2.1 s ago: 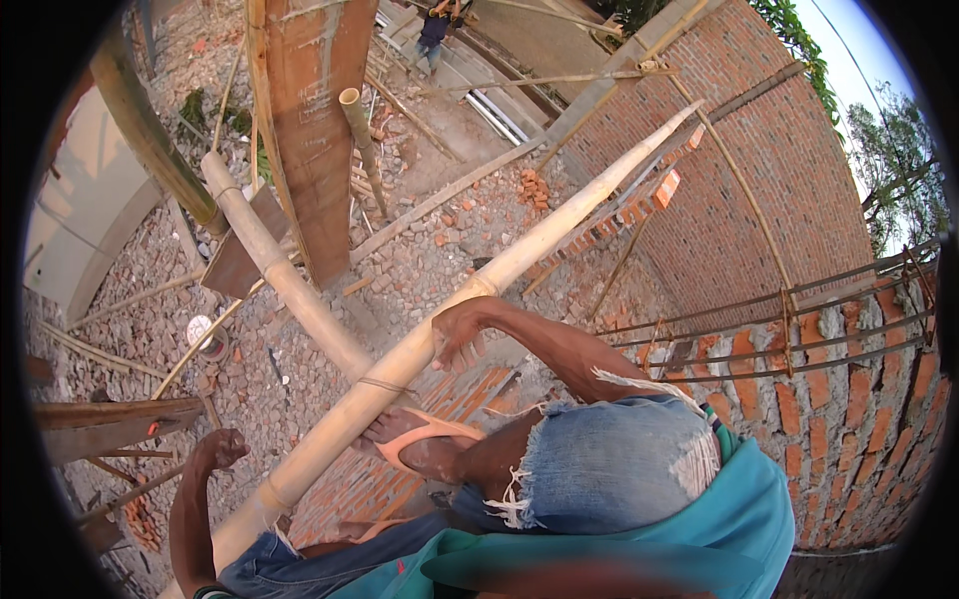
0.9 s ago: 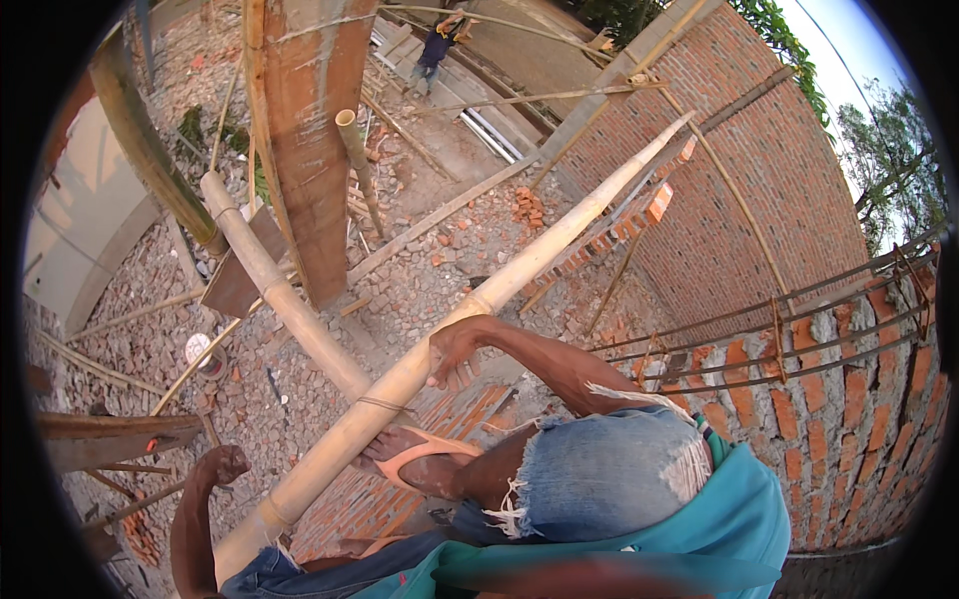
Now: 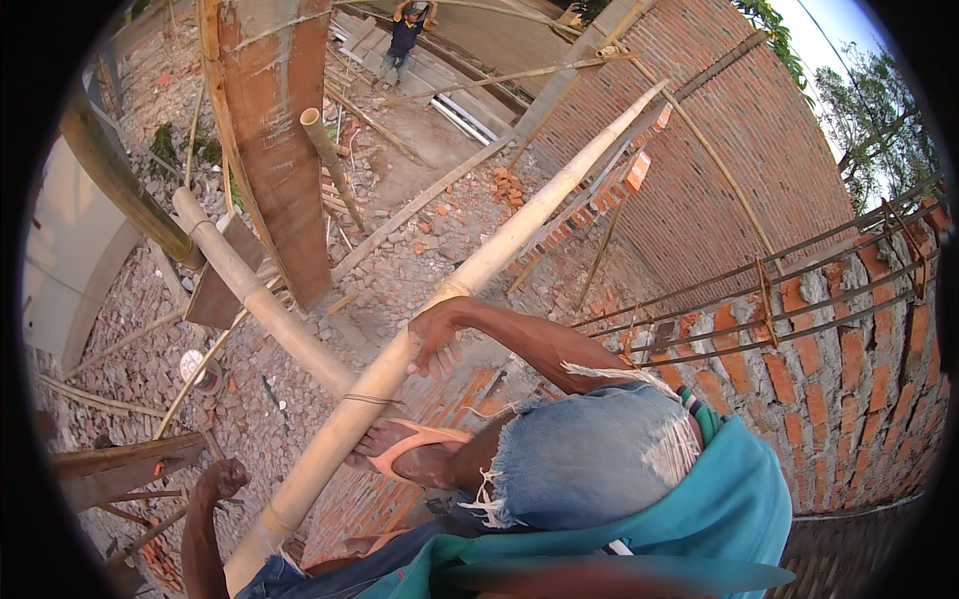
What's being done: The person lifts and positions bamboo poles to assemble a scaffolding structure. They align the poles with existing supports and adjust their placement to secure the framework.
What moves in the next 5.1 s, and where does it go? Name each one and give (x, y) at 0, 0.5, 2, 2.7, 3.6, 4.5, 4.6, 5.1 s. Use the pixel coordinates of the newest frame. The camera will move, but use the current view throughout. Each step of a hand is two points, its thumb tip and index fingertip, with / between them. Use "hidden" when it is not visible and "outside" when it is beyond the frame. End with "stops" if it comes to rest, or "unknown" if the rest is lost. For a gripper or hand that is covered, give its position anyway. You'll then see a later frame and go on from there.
left hand: (247, 481)/(241, 478) (246, 478)/(241, 479) (251, 481)/(243, 478) (247, 479)/(241, 478) (243, 475)/(244, 476) (255, 468)/(252, 471) (254, 467)/(252, 471) (250, 461)/(257, 463)

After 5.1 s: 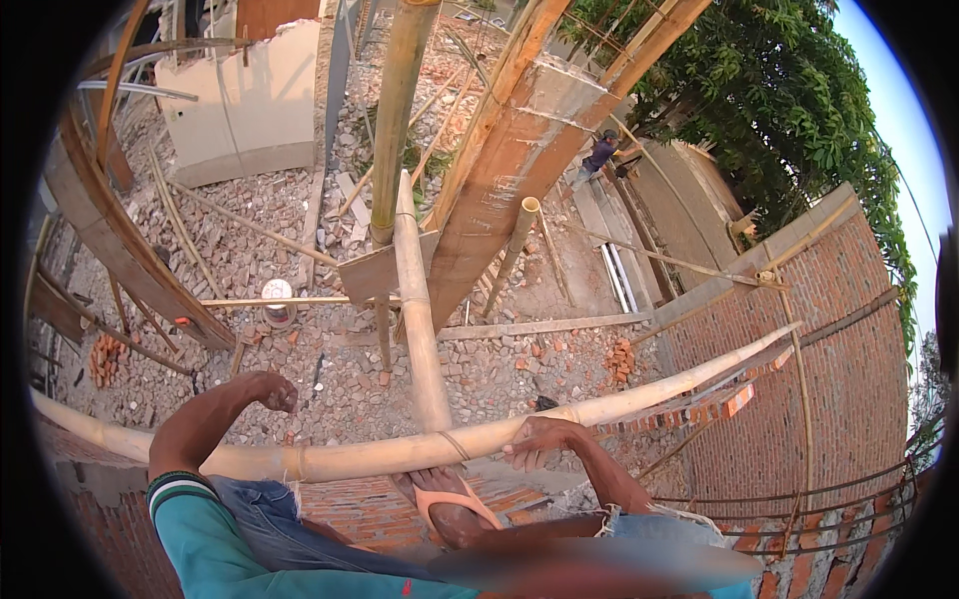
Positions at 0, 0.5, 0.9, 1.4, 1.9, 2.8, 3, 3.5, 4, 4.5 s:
left hand: (288, 403)/(291, 409) (279, 408)/(277, 406) stops

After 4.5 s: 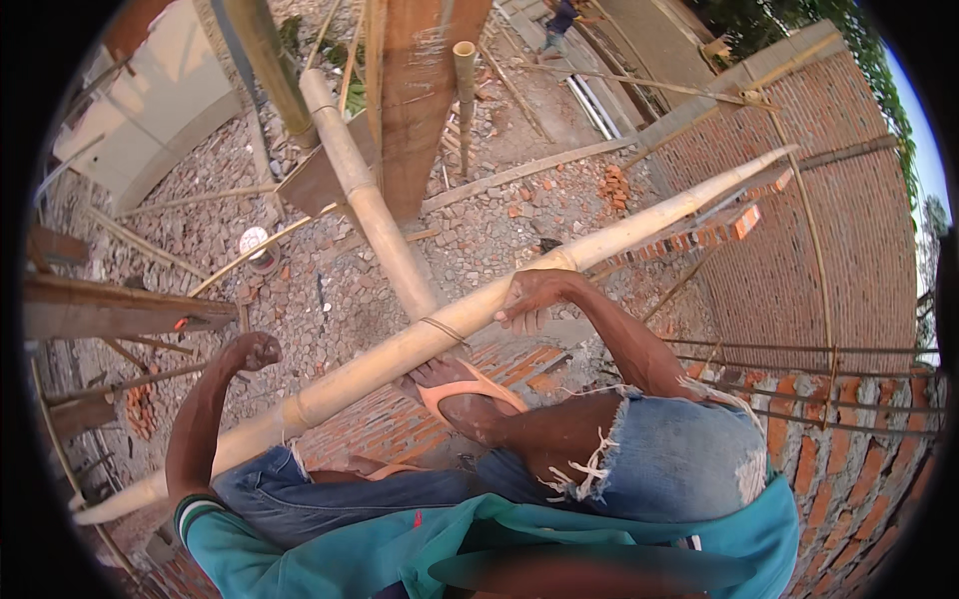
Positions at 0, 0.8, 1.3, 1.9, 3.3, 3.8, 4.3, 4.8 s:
left hand: (277, 360)/(273, 359) (295, 354)/(285, 354) (281, 357)/(280, 356) (284, 348)/(285, 351) (282, 353)/(289, 354) (283, 349)/(288, 348) (280, 357)/(278, 353) (277, 356)/(277, 354)

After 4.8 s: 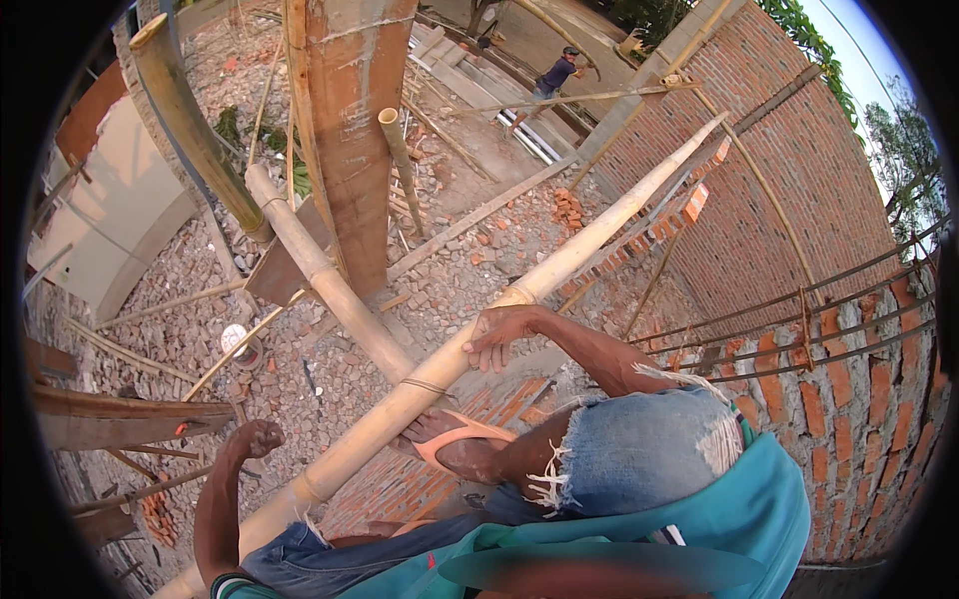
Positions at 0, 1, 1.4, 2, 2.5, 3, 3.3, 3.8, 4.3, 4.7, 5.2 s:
long greenish-yellow bamboo pole: (542, 16) (542, 16) (542, 16) (452, 75) (382, 136) (272, 250) (238, 285) (335, 251) (361, 224) (364, 232) (298, 306)
left hand: (279, 443)/(279, 441) (289, 426)/(287, 424) (281, 363)/(277, 347) (198, 268)/(167, 223) (238, 190)/(213, 175) (117, 450)/(102, 430) (104, 532)/(93, 497) (257, 362)/(262, 316) (215, 373)/(224, 332) (167, 500)/(163, 456) (141, 532)/(145, 504)
right hand: (466, 350)/(479, 362) (567, 19)/(639, 0) outside unknown

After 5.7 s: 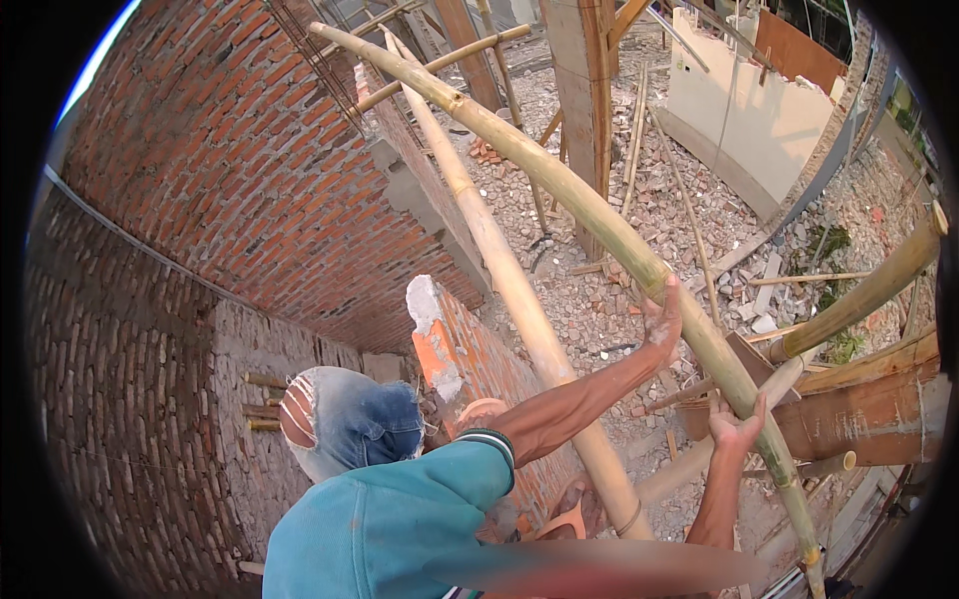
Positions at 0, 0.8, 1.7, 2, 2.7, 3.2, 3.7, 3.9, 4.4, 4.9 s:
long greenish-yellow bamboo pole: (667, 292) (679, 304) (730, 418) (727, 405) (656, 302) (651, 269) (658, 272) (661, 271) (672, 253) (687, 265)
left hand: (669, 277)/(660, 278) (561, 222)/(563, 224) (505, 151)/(520, 161) (514, 159)/(526, 169) (575, 180)/(573, 189) (610, 195)/(577, 199) (637, 214)/(592, 223) (637, 209)/(623, 219) (628, 177)/(623, 190) (668, 209)/(652, 217)
right hand: (770, 396)/(744, 388) (762, 372)/(745, 367) (778, 458)/(763, 473) (766, 446)/(756, 454) (795, 491)/(779, 496) (803, 455)/(792, 457) (803, 448)/(791, 448) (800, 445)/(788, 446) (799, 431)/(783, 434) (807, 439)/(788, 443)

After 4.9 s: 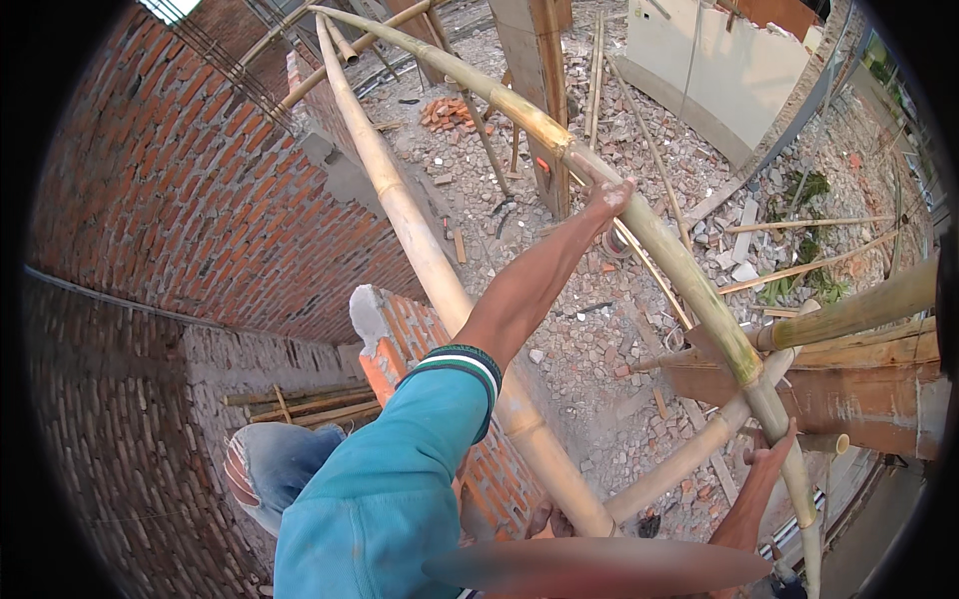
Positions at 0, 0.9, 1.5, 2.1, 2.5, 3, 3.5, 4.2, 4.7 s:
long greenish-yellow bamboo pole: (659, 240) (736, 381) (753, 363) (753, 368) (752, 365) (737, 383) (708, 407) (666, 445) (680, 496)
left hand: (633, 177)/(615, 186) (621, 236)/(636, 207) (596, 208)/(632, 173) (618, 210)/(647, 183) (622, 213)/(644, 194) (596, 209)/(624, 194) (564, 211)/(592, 192) (517, 220)/(544, 200) (565, 327)/(597, 309)
right hand: (798, 424)/(778, 425) (798, 462)/(781, 469) (798, 439)/(783, 438) (791, 428)/(786, 432) (800, 435)/(794, 436) (789, 453)/(779, 453) (762, 472)/(750, 473) (720, 490)/(710, 487) (726, 550)/(714, 551)

